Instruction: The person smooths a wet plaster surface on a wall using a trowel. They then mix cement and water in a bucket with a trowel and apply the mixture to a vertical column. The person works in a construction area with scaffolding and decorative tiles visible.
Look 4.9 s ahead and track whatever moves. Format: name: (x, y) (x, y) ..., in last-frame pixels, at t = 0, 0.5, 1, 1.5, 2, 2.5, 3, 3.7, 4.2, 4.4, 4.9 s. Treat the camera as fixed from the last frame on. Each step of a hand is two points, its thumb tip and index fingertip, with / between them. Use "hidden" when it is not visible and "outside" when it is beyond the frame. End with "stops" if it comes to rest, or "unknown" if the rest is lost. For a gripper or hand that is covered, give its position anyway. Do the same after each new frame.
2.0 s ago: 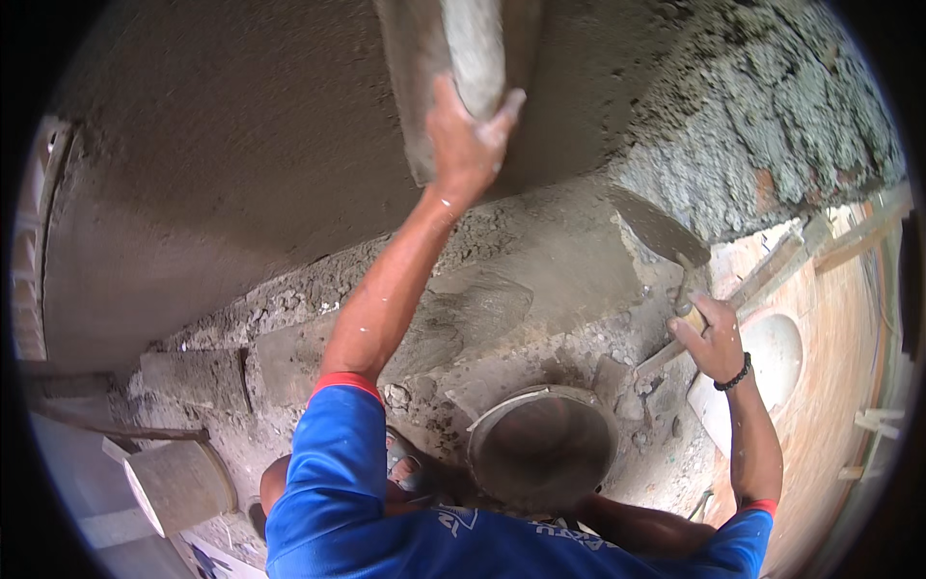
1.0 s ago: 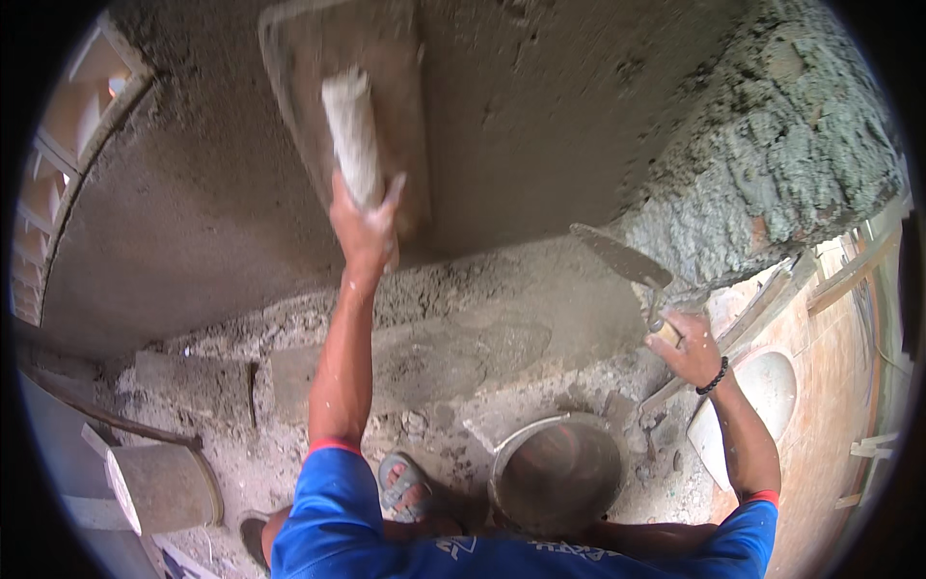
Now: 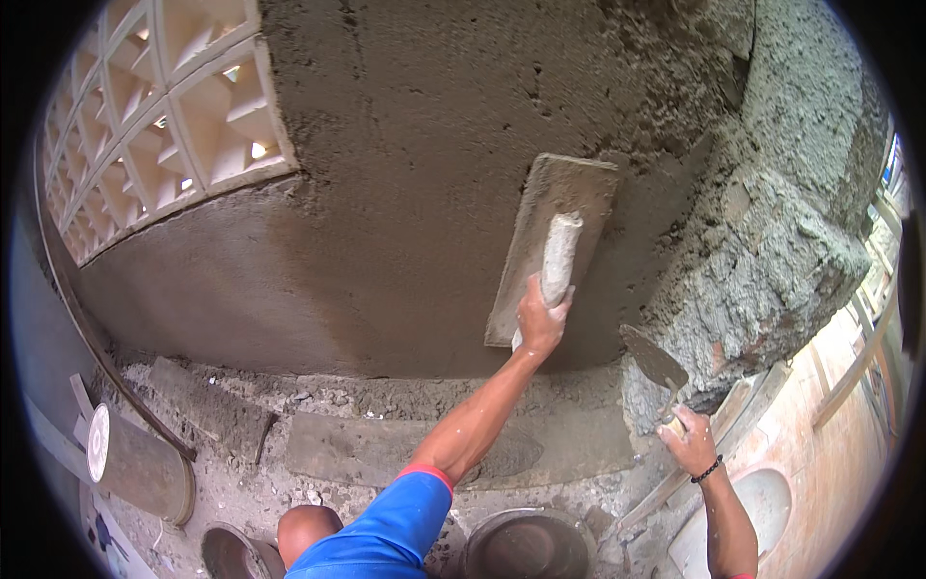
rectangular plastering float with white handle: (553, 253) (373, 148) (350, 243) (354, 112) outside hidden hidden hidden outside outside (336, 63)
pointed steel trowel with wooden handle: (661, 375) (594, 359) (580, 380) (565, 371) (640, 172) outside (763, 15) (824, 111) (849, 171) (853, 208) (849, 289)
left hand: (570, 287)/(544, 275) (397, 173)/(370, 171) (370, 270)/(354, 266) (381, 129)/(355, 128) outside unknown
right hand: (658, 435)/(672, 417) (600, 421)/(612, 406) (588, 443)/(598, 427) (579, 440)/(591, 413) (743, 297)/(727, 257) unknown

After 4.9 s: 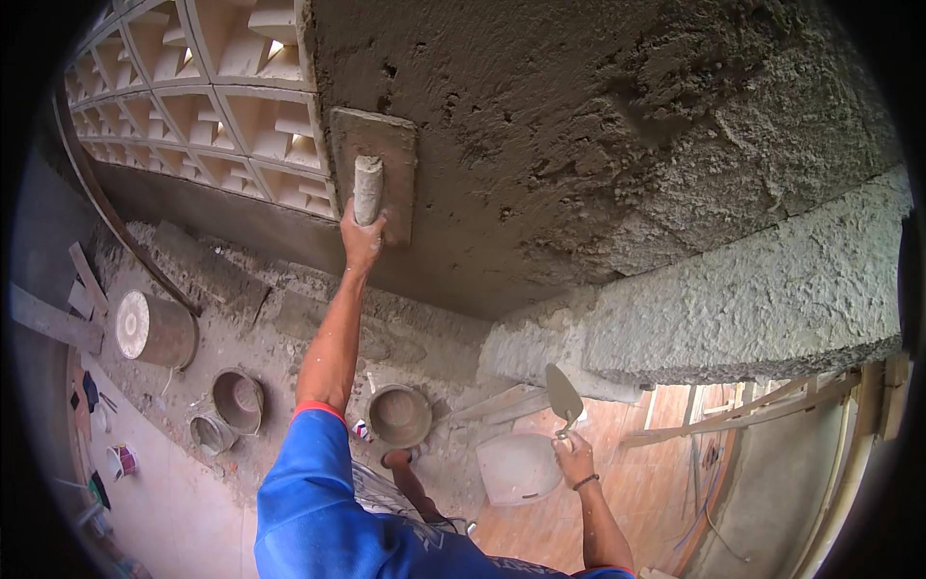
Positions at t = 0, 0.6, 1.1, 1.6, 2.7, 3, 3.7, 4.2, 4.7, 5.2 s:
rectangular plastering float with white handle: (372, 179) (237, 302) (251, 349) (250, 368) (185, 441) (203, 419) (277, 363) (285, 334) (244, 313) (267, 329)
pointed steel trowel with wooden handle: (566, 404) (522, 410) (475, 415) (477, 466) (496, 487) (473, 477) (462, 465) (477, 386) (453, 375) (463, 363)
left hand: (383, 212)/(370, 200) (254, 312)/(246, 306) (246, 341)/(247, 341) (236, 358)/(237, 356) (189, 456)/(181, 454) (208, 444)/(198, 435) (280, 377)/(269, 369) (277, 322)/(273, 326) (232, 297)/(225, 298) (355, 379)/(349, 359)
right hand: (555, 444)/(557, 441) (518, 449)/(523, 447) (466, 455)/(476, 458) (466, 493)/(473, 494) (488, 508)/(497, 506) (467, 500)/(475, 500) (464, 493)/(470, 491) (476, 415)/(480, 413) (456, 399)/(463, 391) (463, 379)/(471, 375)

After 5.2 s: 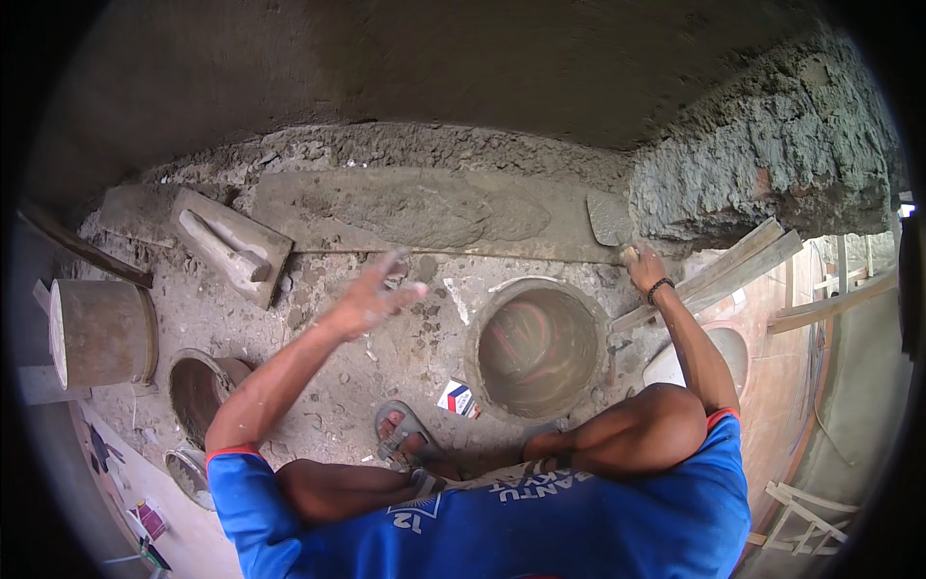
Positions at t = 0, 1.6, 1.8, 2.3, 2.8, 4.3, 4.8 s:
pointed steel trowel with wooden handle: (613, 229) (463, 260) (396, 306) (579, 234) (458, 221) (535, 194) (404, 200)
dark mortar bucket with wire handle: (537, 349) (390, 309) (385, 309) (356, 334) (336, 329) (330, 330) (328, 332)
left hand: (431, 291)/(404, 255) (326, 276)/(316, 274) (320, 277)/(308, 276) (300, 340)/(291, 310) (285, 335)/(273, 305) (262, 327)/(264, 314) (266, 326)/(266, 312)
right hand: (621, 256)/(628, 248) (505, 262)/(490, 236) (464, 314)/(441, 295) (585, 263)/(586, 249) (470, 238)/(467, 231) (553, 217)/(550, 208) (441, 201)/(436, 198)

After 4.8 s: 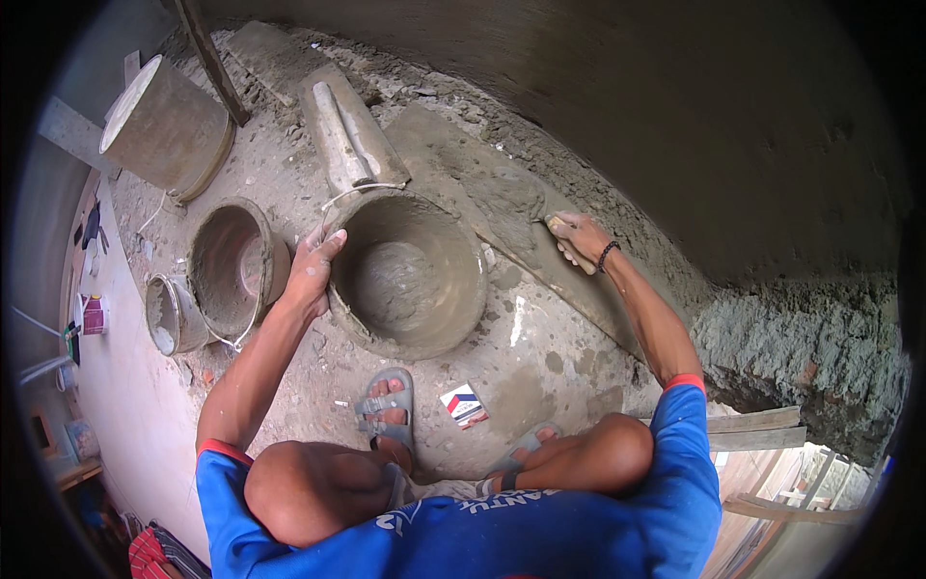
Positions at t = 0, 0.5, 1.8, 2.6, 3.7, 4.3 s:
pointed steel trowel with wooden handle: (524, 207) (530, 202) (671, 365) (671, 330) (486, 226) (489, 190)
dark mortar bucket with wire handle: (405, 275) (412, 269) (389, 263) (386, 264) (377, 275) (379, 272)
left hand: (345, 231)/(348, 219) (347, 224)/(348, 217) (326, 219)/(345, 222) (325, 216)/(342, 218) (314, 283)/(310, 247) (315, 258)/(314, 244)
right hand: (555, 229)/(550, 223) (556, 215)/(547, 202) (664, 380)/(664, 380) (674, 351)/(672, 341) (498, 252)/(507, 244) (504, 221)/(502, 207)

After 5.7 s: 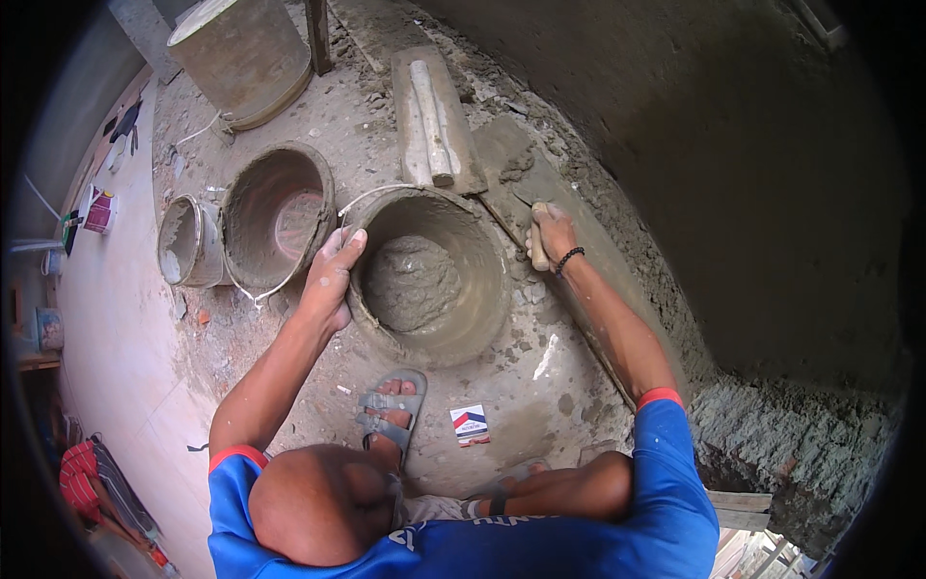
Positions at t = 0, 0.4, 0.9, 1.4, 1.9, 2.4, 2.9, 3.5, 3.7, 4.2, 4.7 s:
pointed steel trowel with wooden handle: (527, 197) (545, 192) (516, 221) (552, 147) (523, 153) (539, 197) (529, 211) (522, 205) (441, 261) (547, 293) (521, 294)
dark mortar bucket with wire handle: (425, 276) (429, 273) (420, 280) (397, 293) (394, 301) stops
left hand: (361, 234)/(368, 227) (365, 231)/(359, 227) (349, 239)/(355, 230) (318, 268)/(326, 265) (367, 320)/(335, 270) (556, 271)/(511, 255) (533, 200)/(483, 201) (451, 127)/(383, 79) (278, 176)/(244, 111) (487, 243)/(490, 236) (480, 258)/(486, 246)
right hand: (536, 211)/(534, 208) (555, 222)/(552, 207) (550, 299)/(550, 261) (574, 171)/(570, 168) (569, 177)/(562, 171) (586, 217)/(578, 206) (570, 241)/(564, 231) (575, 301)/(567, 258) (519, 328)/(506, 289) (571, 339)/(569, 322) (531, 334)/(542, 321)

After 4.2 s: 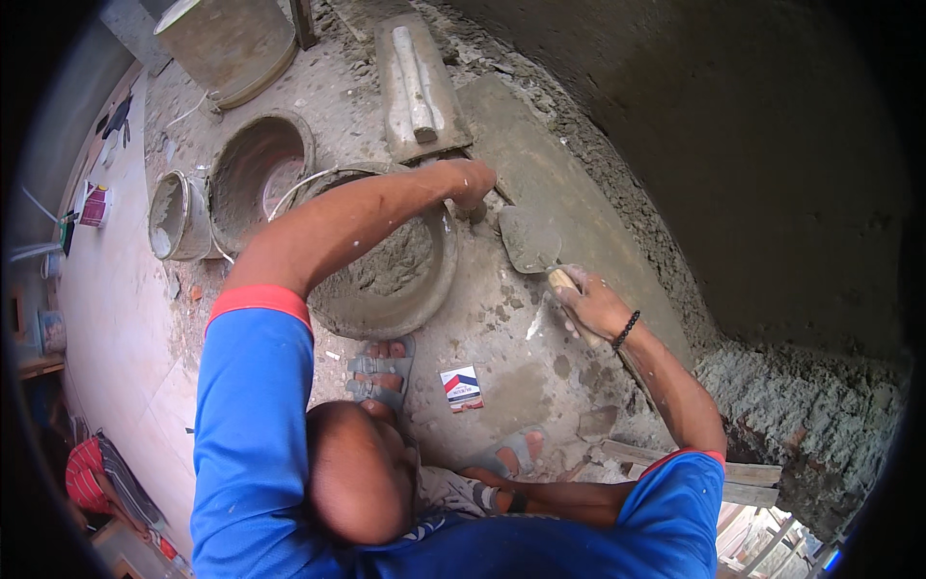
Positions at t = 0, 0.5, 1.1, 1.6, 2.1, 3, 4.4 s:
rectangular plastering float with white handle: (417, 87) (417, 87) (417, 87) (417, 87) (417, 87) (503, 135) (517, 370)
pointed steel trowel with wooden handle: (534, 246) (509, 251) (491, 248) (521, 239) (465, 212) (674, 341) (614, 223)
left hand: (472, 199)/(475, 193) (468, 218)/(474, 207) (476, 215)/(476, 204) (424, 115)/(422, 87) (287, 171)/(279, 145) (537, 157)/(514, 145) (181, 241)/(189, 256)
right hand: (561, 293)/(559, 277) (520, 290)/(533, 279) (506, 288)/(507, 270) (558, 312)/(553, 278) (514, 319)/(505, 273) (650, 415)/(671, 388) (620, 326)/(635, 285)

